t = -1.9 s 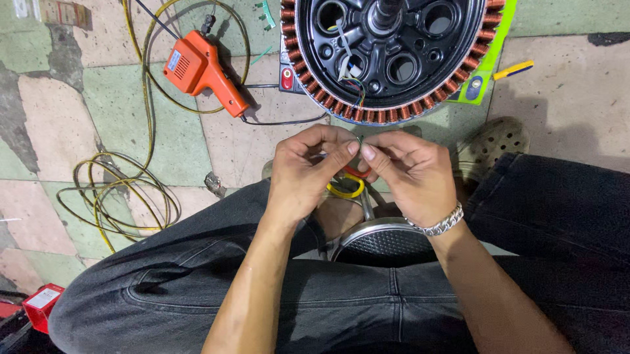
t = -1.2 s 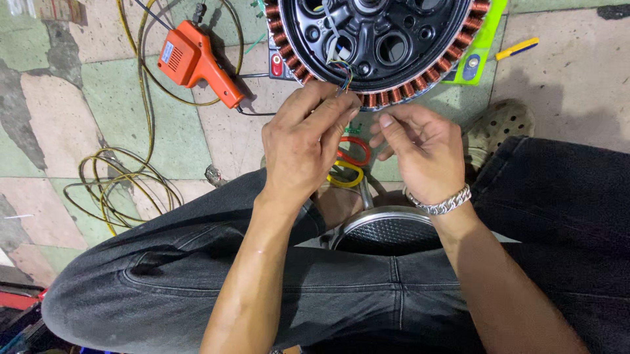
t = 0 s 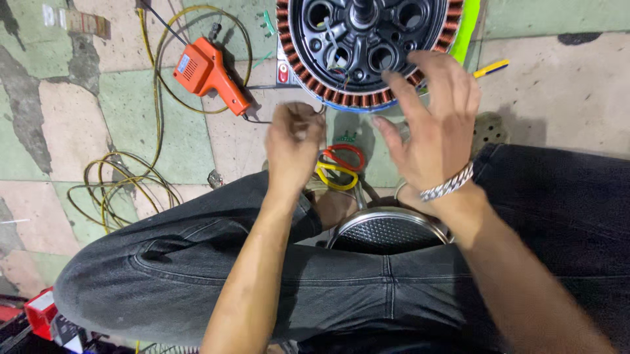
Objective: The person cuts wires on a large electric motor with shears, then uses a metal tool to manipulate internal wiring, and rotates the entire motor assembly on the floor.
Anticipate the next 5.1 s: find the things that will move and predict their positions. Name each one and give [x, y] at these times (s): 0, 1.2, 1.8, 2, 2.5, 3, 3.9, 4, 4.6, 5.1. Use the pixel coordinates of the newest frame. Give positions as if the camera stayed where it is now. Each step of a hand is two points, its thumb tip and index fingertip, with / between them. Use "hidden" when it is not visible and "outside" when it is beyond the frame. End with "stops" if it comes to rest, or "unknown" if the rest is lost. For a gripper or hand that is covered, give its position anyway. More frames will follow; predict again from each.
round motor stator with copper coils: [364, 25] [350, 17] [348, 16] [348, 20] [366, 17] [364, 14] [361, 15] [359, 21] [379, 65] [379, 65]
left hand: [320, 116]/[308, 111] [276, 42]/[325, 99] [272, 32]/[328, 107] [278, 34]/[328, 112] [307, 87]/[335, 125] [336, 121]/[330, 96] [329, 125]/[331, 110] [270, 95]/[268, 82] [234, 91]/[240, 89] [163, 254]/[158, 241]
right hand: [382, 113]/[402, 68] [412, 112]/[359, 40] [421, 101]/[365, 23] [422, 101]/[371, 25] [388, 121]/[361, 87] [394, 116]/[361, 87] [385, 120]/[352, 91] [382, 126]/[350, 95] [309, 217]/[295, 203] [256, 307]/[252, 282]

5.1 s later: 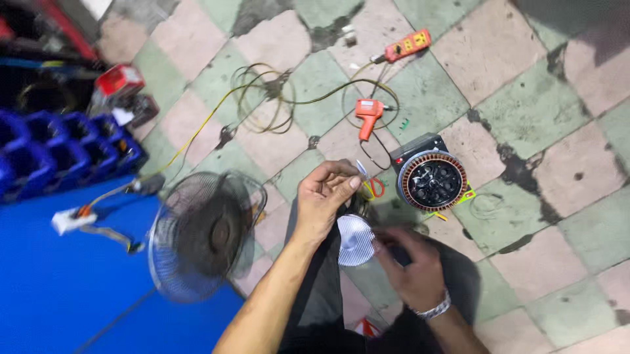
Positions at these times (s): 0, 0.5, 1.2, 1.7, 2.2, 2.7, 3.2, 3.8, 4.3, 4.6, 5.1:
thin metal rod with bent end: hidden hidden hidden hidden outside [49, 180] [99, 177] [235, 222] [278, 221] [315, 199] [405, 223]
left hand: [351, 186]/[349, 178] [254, 295]/[246, 285] [7, 269]/[20, 265] outside outside [29, 218]/[36, 207] [113, 208]/[119, 200] [202, 181]/[211, 172] [268, 191]/[278, 190] [307, 195]/[313, 191] [377, 155]/[374, 154]
right hand: [376, 247]/[379, 233] [284, 285]/[275, 276] [91, 268]/[92, 273] [104, 218]/[102, 220] [94, 197]/[92, 195] [46, 162]/[49, 155] [109, 167]/[111, 167] [224, 196]/[225, 193] [271, 208]/[276, 204] [310, 208]/[313, 207] [401, 230]/[398, 231]

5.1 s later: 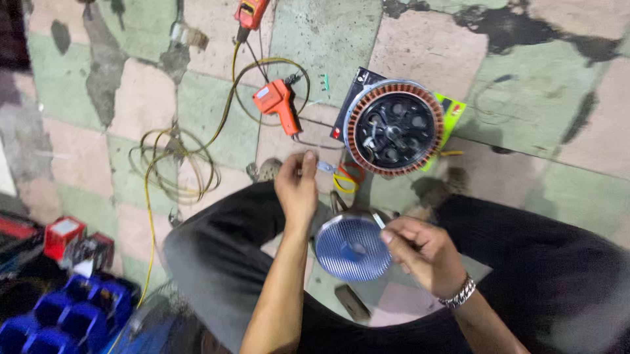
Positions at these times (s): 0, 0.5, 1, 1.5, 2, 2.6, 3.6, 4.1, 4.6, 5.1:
round motor stator with copper coils: [394, 128] [458, 100] [455, 74] [449, 65] [447, 60] [443, 64] [438, 78] stops
thin metal rod with bent end: [382, 224] [407, 234] [439, 205] [469, 180] [453, 148] [445, 145] [386, 113] [393, 113] [388, 107] [393, 116]
round metal stool: [354, 246] [399, 226] [385, 255] stops
left hand: [313, 151]/[310, 150] [424, 83]/[412, 62] [421, 58]/[410, 40] [412, 48]/[386, 50] [407, 66]/[385, 76] [414, 90]/[392, 99] [412, 109]/[411, 107] [416, 108]/[416, 103] stops
right hand: [381, 236]/[378, 237] [406, 207]/[395, 197] [380, 229]/[384, 224] [453, 142]/[447, 135] [436, 127]/[445, 134] [424, 124]/[437, 129] [439, 122]/[443, 126] [439, 119]/[443, 119] stops

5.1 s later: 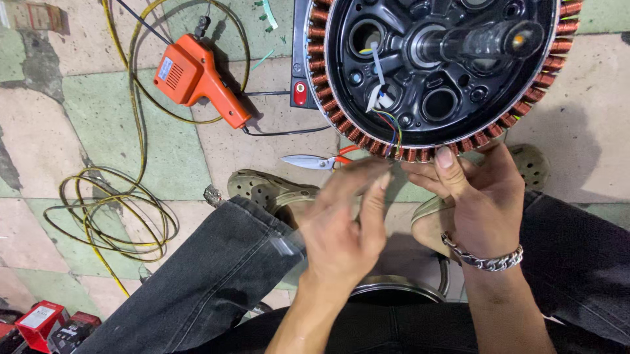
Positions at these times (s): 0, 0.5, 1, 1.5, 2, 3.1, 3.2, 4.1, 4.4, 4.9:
round motor stator with copper coils: [433, 51] [427, 56] [427, 57] [426, 56] [425, 59] [428, 56] [428, 56] [421, 56] [413, 57] [411, 58]
thin metal rod with bent end: [330, 211] [331, 220] [325, 170] [308, 211] [338, 230] [384, 262] [400, 251] [478, 205] [480, 201] [465, 205]
left hand: [381, 175]/[381, 165] [376, 181]/[375, 171] [384, 173]/[384, 166] [360, 178]/[362, 169] [373, 183]/[375, 171] [383, 226]/[385, 203] [387, 241]/[398, 215] [355, 130]/[363, 111] [358, 131]/[364, 111] [359, 130]/[367, 117]
right hand: [444, 150]/[456, 128] [438, 151]/[451, 127] [439, 152]/[450, 129] [430, 152]/[445, 125] [429, 155]/[447, 128] [416, 186]/[394, 193] [417, 206]/[403, 202] [416, 177]/[424, 172] [407, 173]/[425, 177] [410, 176]/[423, 185]

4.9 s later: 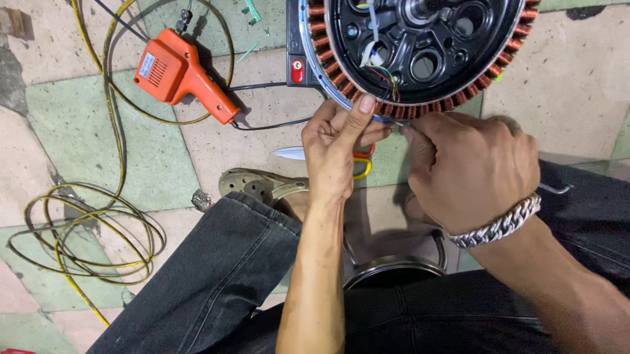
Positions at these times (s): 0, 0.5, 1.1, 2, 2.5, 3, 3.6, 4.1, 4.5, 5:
round motor stator with copper coils: [415, 18] [422, 22] [420, 23] [438, 15] [433, 16] [435, 17] [432, 17] [436, 17] stops
thin metal rod with bent end: [477, 157] [457, 153] [435, 149] [468, 179] [469, 175] [445, 155] [464, 167] [462, 155] [462, 157] [470, 160]
left hand: [365, 101]/[368, 92] [373, 102]/[367, 89] [371, 100]/[367, 89] [377, 95]/[360, 109] [375, 101]/[362, 102] [373, 98]/[355, 111] [376, 99]/[356, 98] [369, 104]/[349, 117] [372, 97]/[355, 102] [374, 97]/[358, 91]
right hand: [420, 138]/[433, 146] [433, 132]/[441, 137] [415, 140]/[418, 137] [427, 165]/[419, 131] [428, 160]/[417, 125] [418, 140]/[401, 135] [427, 142]/[419, 124] [422, 137]/[410, 125] [424, 139]/[413, 126] [429, 138]/[422, 122]

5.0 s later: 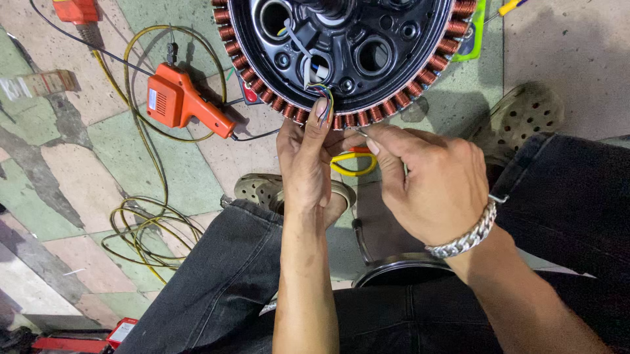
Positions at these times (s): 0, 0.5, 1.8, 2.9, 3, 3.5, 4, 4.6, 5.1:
round motor stator with copper coils: [341, 18] [337, 16] [341, 10] [343, 8] [343, 11] [337, 9] [332, 7] outside outside
thin metal rod with bent end: [428, 167] [436, 153] [423, 165] [431, 155] [437, 159] [442, 159] [446, 149] [421, 150] hidden
left hand: [319, 111]/[320, 100] [319, 112]/[322, 104] [328, 115]/[328, 102] [334, 117]/[329, 100] [335, 115]/[329, 100] [335, 116]/[329, 100] [334, 112]/[329, 99] [273, 139]/[273, 121] [247, 126]/[257, 134]
right hand: [378, 148]/[369, 131] [391, 144]/[370, 121] [382, 147]/[374, 131] [376, 143]/[368, 126] [382, 143]/[376, 125] [387, 149]/[369, 128] [387, 138]/[370, 117] [396, 150]/[389, 142] [331, 149]/[329, 125]

